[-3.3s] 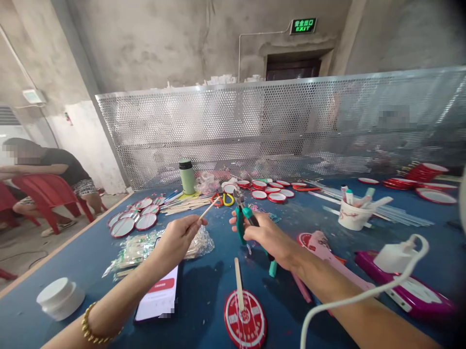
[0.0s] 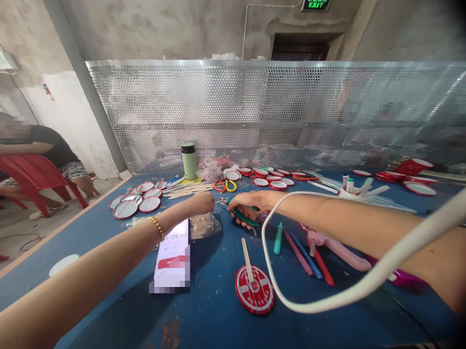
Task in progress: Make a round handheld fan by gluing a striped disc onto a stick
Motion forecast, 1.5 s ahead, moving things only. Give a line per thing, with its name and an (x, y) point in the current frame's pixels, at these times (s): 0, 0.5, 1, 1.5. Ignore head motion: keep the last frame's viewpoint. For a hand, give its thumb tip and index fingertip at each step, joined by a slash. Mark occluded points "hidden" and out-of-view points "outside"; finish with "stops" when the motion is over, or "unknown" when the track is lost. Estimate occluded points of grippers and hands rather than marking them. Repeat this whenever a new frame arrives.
green-handled cutting pliers: hidden (241, 215) (243, 214) (245, 188)
left hand: (210, 208)/(210, 215) (208, 206)/(209, 213) (200, 187)/(199, 189) (224, 202)/(230, 205)

